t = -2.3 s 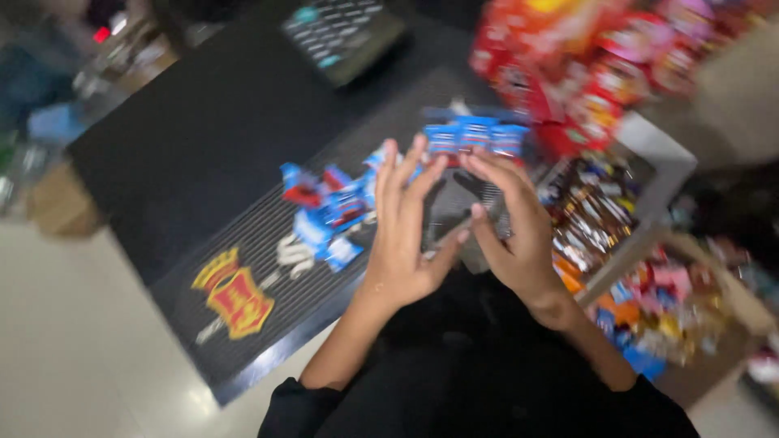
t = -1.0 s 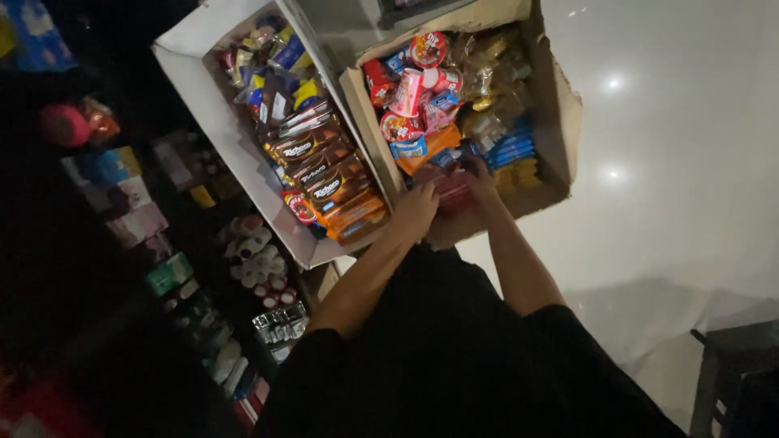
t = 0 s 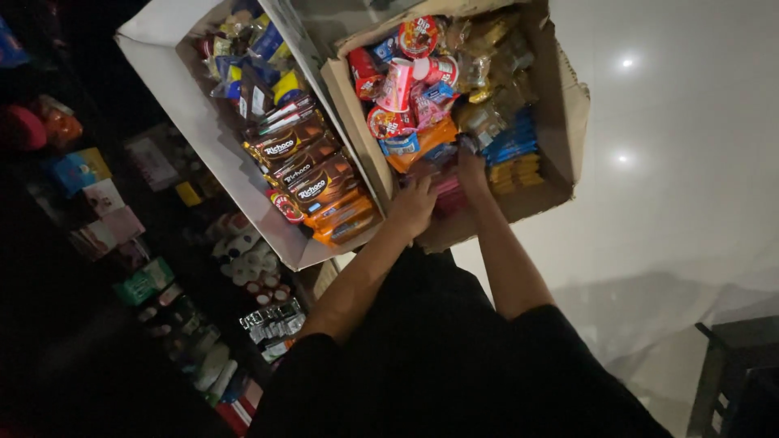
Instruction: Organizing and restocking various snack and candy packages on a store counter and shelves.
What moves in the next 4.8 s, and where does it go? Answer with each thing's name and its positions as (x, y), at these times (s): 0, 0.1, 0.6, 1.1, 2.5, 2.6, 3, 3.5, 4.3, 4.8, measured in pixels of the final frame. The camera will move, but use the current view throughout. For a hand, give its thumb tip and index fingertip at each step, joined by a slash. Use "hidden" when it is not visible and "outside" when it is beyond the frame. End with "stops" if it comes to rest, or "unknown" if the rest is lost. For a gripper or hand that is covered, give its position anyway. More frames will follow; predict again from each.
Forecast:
stack of pink snack packets: (447, 191) (450, 193) (462, 189) (453, 196) (446, 196) (445, 196) (451, 178) (450, 185) (431, 176) (426, 192)
handful of blue candy packets: hidden hidden hidden hidden hidden hidden hidden hidden (415, 210) (381, 208)
left hand: (428, 205)/(432, 193) (438, 191)/(438, 175) (460, 170)/(455, 165) (445, 178)/(439, 169) (434, 185)/(437, 174) (432, 186)/(434, 175) (438, 181)/(436, 172) (443, 181)/(441, 169) (411, 215)/(407, 192) (395, 217)/(377, 200)
right hand: (457, 157)/(458, 152) (465, 163)/(460, 157) (476, 183)/(473, 167) (455, 145)/(459, 141) (460, 144)/(470, 132) (458, 147)/(471, 140) (456, 151)/(458, 136) (471, 134)/(479, 122) (443, 207)/(441, 189) (429, 188)/(425, 181)

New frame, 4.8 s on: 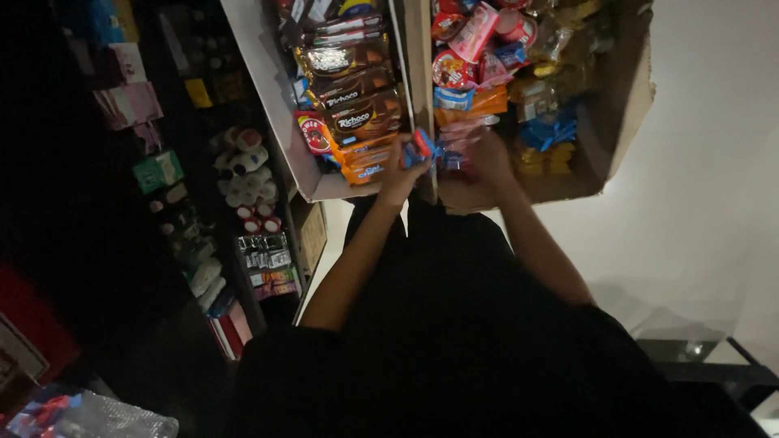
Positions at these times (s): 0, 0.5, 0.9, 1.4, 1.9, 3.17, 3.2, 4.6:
stack of pink snack packets: (460, 146) (480, 137) (457, 144) (480, 154) stops
handful of blue candy packets: (419, 148) (404, 159) (414, 158) hidden hidden (475, 136) (475, 136) outside
small bunch of blue candy packets: hidden hidden hidden (521, 85) (514, 69) (522, 56) (528, 61) outside
left hand: (431, 161)/(417, 140) (416, 171)/(403, 151) (423, 167)/(414, 149) (455, 137)/(471, 105) (468, 110)/(469, 92) (485, 140)/(483, 123) (488, 140)/(484, 120) outside
right hand: (467, 142)/(465, 134) (442, 146)/(442, 127) (488, 132)/(482, 126) (516, 91)/(546, 71) (507, 75)/(527, 51) (515, 72)/(524, 67) (518, 75)/(528, 72) outside

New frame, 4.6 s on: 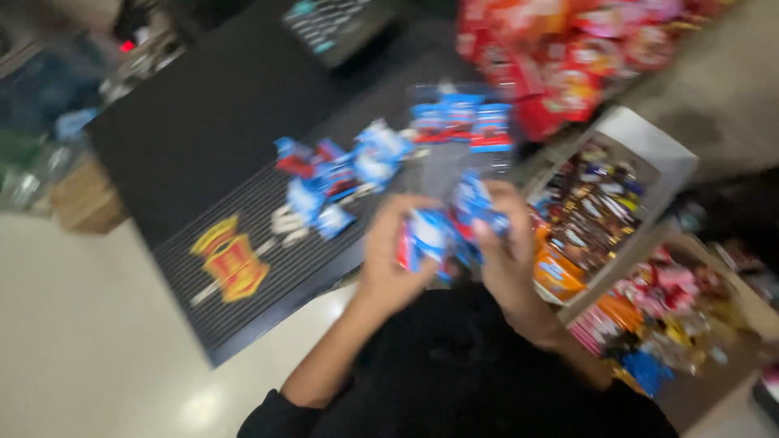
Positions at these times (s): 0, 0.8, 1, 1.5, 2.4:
handful of blue candy packets: (425, 241) (244, 214) (239, 220) (229, 227) (254, 208)
small bunch of blue candy packets: (476, 207) (318, 182) (315, 198) stops
blue and red candy packet: hidden hidden (293, 189) (319, 178) (513, 119)
left hand: (437, 250)/(431, 206) (270, 233)/(209, 187) (253, 228)/(210, 200) (227, 248)/(214, 237) (430, 158)/(422, 145)
right hand: (479, 225)/(492, 206) (284, 213)/(276, 204) (306, 209)/(308, 200) (330, 195)/(326, 169) (512, 129)/(521, 110)

